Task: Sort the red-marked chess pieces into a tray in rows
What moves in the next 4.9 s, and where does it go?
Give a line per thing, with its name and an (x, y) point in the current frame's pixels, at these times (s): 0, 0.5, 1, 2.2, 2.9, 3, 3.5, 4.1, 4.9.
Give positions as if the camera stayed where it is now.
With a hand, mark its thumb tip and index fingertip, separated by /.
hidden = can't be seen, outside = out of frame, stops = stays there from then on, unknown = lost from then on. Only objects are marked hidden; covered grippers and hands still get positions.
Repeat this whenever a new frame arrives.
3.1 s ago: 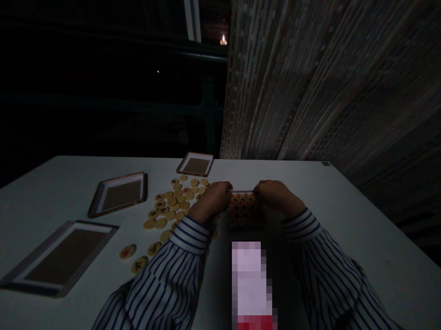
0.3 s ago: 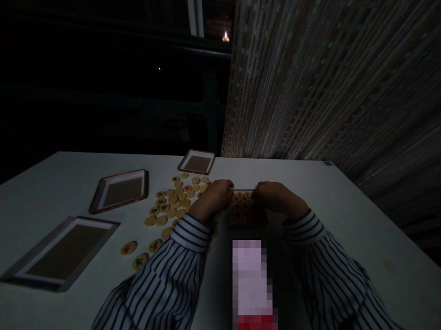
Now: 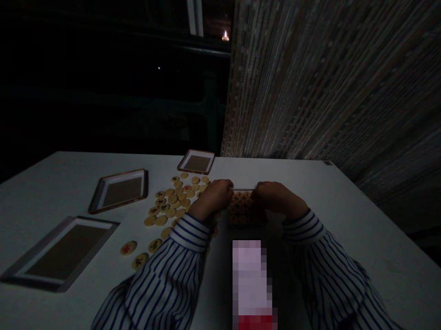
left hand: (231, 191)/(234, 188) (230, 190)/(234, 188) (229, 186)/(232, 183) (227, 231)/(231, 231) (228, 225)/(232, 220) (219, 217)/(222, 209) (188, 224)/(190, 218) (212, 243)/(212, 228) (213, 230)/(212, 219)
right hand: (259, 198)/(257, 197) (261, 197)/(257, 196) (266, 190)/(263, 190) (268, 224)/(262, 214) (267, 222)/(263, 212) (269, 219)/(267, 209) (271, 227)/(265, 220) (267, 228)/(261, 223) (257, 224)/(252, 218)

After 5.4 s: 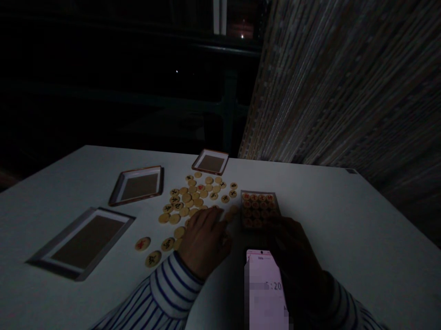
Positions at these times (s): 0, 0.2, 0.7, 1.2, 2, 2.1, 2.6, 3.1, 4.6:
round wooden chess piece: hidden hidden hidden (228, 233) (236, 219) (239, 217) (256, 209) (261, 218) hidden
left hand: (225, 237)/(227, 224) (226, 238)/(226, 227) (227, 239)/(226, 230) (230, 235)/(235, 221) (240, 227)/(239, 217) (242, 226)/(241, 214) (258, 216)/(259, 203) (260, 224)/(261, 215) (265, 222)/(271, 215)
right hand: (271, 234)/(265, 226) (271, 234)/(264, 225) (272, 234)/(262, 224) (271, 235)/(261, 225) (273, 231)/(266, 225) (275, 230)/(268, 222) (284, 222)/(278, 215) (283, 223)/(275, 220) (276, 227)/(270, 219)

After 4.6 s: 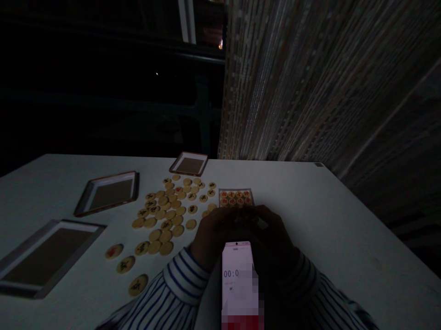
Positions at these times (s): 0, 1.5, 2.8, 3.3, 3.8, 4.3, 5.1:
left hand: (235, 216)/(241, 209) (220, 217)/(225, 209) stops
right hand: (247, 219)/(241, 213) (256, 217)/(253, 210) (256, 219)/(253, 209) (257, 218)/(251, 212) (256, 218)/(251, 213) (257, 218)/(252, 213) (257, 217)/(254, 209)

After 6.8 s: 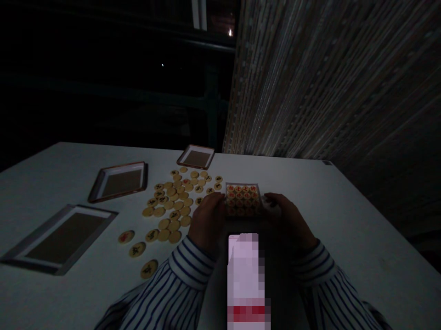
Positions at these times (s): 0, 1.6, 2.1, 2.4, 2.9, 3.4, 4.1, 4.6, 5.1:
round wooden chess piece with dark character: (149, 269) (151, 270) (149, 265) (151, 258) (165, 243) (193, 226) (227, 203) (234, 201) (236, 204)
left hand: (223, 203)/(226, 197) (148, 281)/(153, 261) (147, 273)/(154, 256) (149, 268)/(154, 248) (164, 253)/(168, 232) (191, 235)/(193, 217) (226, 213)/(226, 196) (234, 208)/(233, 195) (238, 209)/(239, 201)

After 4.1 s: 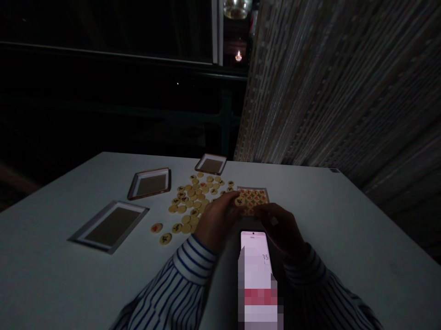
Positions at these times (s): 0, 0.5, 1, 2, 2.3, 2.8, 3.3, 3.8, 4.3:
round wooden chess piece with dark character: (240, 201) (245, 200) (247, 203) (250, 203) (249, 202) (263, 199) (262, 203) hidden hidden
left hand: (239, 208)/(239, 194) (246, 206)/(244, 195) (249, 207)/(250, 200) (249, 207)/(251, 203) (248, 206)/(249, 203) (242, 208)/(245, 203) (243, 213)/(245, 212) (241, 215)/(246, 213) (240, 216)/(245, 213)
right hand: (260, 213)/(255, 211) (266, 208)/(262, 205) (253, 204)/(250, 203) (254, 207)/(249, 203) (250, 210)/(247, 207) (264, 206)/(262, 196) (263, 212)/(262, 201) (262, 214)/(261, 205) (262, 215)/(260, 206)

